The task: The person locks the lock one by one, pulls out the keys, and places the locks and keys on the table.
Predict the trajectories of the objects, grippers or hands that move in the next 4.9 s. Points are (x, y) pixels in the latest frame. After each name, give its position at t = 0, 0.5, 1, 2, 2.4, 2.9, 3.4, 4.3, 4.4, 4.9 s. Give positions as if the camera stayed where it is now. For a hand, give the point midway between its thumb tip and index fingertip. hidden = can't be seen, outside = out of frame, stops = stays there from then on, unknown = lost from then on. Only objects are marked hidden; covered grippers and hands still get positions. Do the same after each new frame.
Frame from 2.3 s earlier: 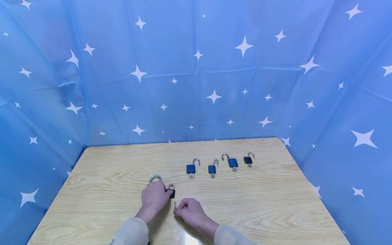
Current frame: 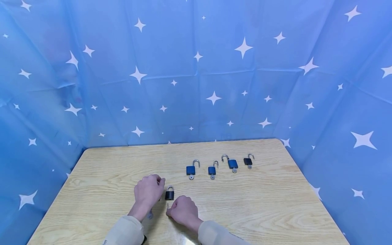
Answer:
left hand: (168, 181) (167, 182) (168, 184) (180, 180) (189, 177) (194, 173) (196, 172) (196, 176) stops
right hand: (175, 215) (175, 215) (174, 215) (197, 199) (213, 190) stops

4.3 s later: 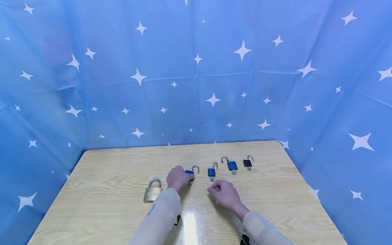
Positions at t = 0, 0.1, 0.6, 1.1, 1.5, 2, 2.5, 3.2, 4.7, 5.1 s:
blue padlock: (190, 174) (190, 174) (189, 174) (192, 176) (196, 183) (196, 187) (196, 189) stops
silver key: (190, 182) (190, 182) (189, 182) (192, 186) (196, 193) (196, 198) (197, 200) (197, 201) stops
left hand: (195, 178) (195, 178) (193, 177) (198, 179) (202, 183) (203, 189) (203, 190) stops
right hand: (214, 191) (214, 191) (215, 191) (215, 186) (216, 176) (212, 173) (205, 173) (202, 175) (201, 177) (200, 179)

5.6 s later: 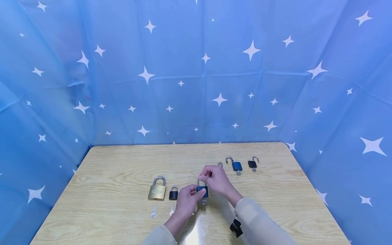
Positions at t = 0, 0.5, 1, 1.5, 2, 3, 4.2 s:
blue padlock: (203, 190) (202, 191) (201, 191) (196, 188) stops
silver key: (204, 201) (202, 202) (202, 202) (197, 199) stops
left hand: (210, 190) (209, 192) (208, 193) (204, 190) stops
right hand: (205, 178) (205, 181) (206, 179) (209, 186) (202, 199) (201, 194) (201, 198)

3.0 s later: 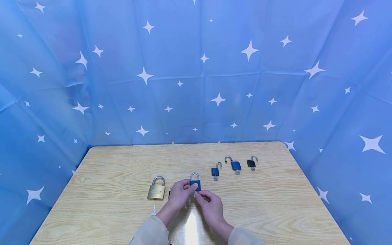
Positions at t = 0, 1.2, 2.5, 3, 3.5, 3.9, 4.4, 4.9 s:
blue padlock: (195, 184) (196, 185) (188, 183) (189, 189) (190, 193) stops
silver key: (196, 194) (195, 197) (191, 204) (192, 205) (192, 207) (192, 206) (192, 207) (189, 208)
left hand: (202, 185) (202, 186) (194, 182) (193, 191) (194, 193) (194, 193) (193, 193) (192, 190)
right hand: (200, 193) (200, 197) (196, 207) (197, 210) stops

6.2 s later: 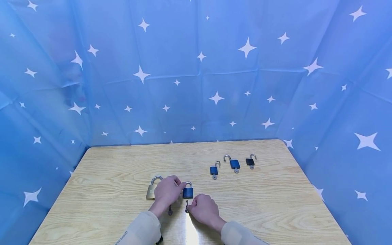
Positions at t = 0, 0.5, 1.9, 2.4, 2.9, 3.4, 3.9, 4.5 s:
small blue padlock: (214, 169) (214, 169) (214, 170) (215, 170) (211, 175) (207, 173) (204, 181) (207, 185)
small silver key: (214, 177) (214, 177) hidden hidden hidden hidden (203, 190) (207, 195)
left hand: (188, 185) (190, 184) (219, 174) (219, 174) (215, 179) (212, 177) (209, 183) (213, 187)
right hand: (195, 211) (198, 208) (235, 186) (235, 186) (232, 186) (228, 183) (224, 178) (219, 174)

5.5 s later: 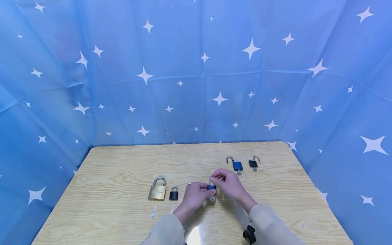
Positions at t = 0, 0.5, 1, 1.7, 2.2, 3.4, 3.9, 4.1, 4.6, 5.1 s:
small blue padlock: (212, 189) (211, 189) (211, 190) (211, 190) (211, 189) (208, 190) (205, 186) stops
small silver key: (213, 199) (212, 199) (211, 200) (212, 200) (212, 200) (209, 200) (207, 196) stops
left hand: (219, 191) (218, 193) (218, 193) (218, 193) (218, 192) (215, 193) (213, 189) stops

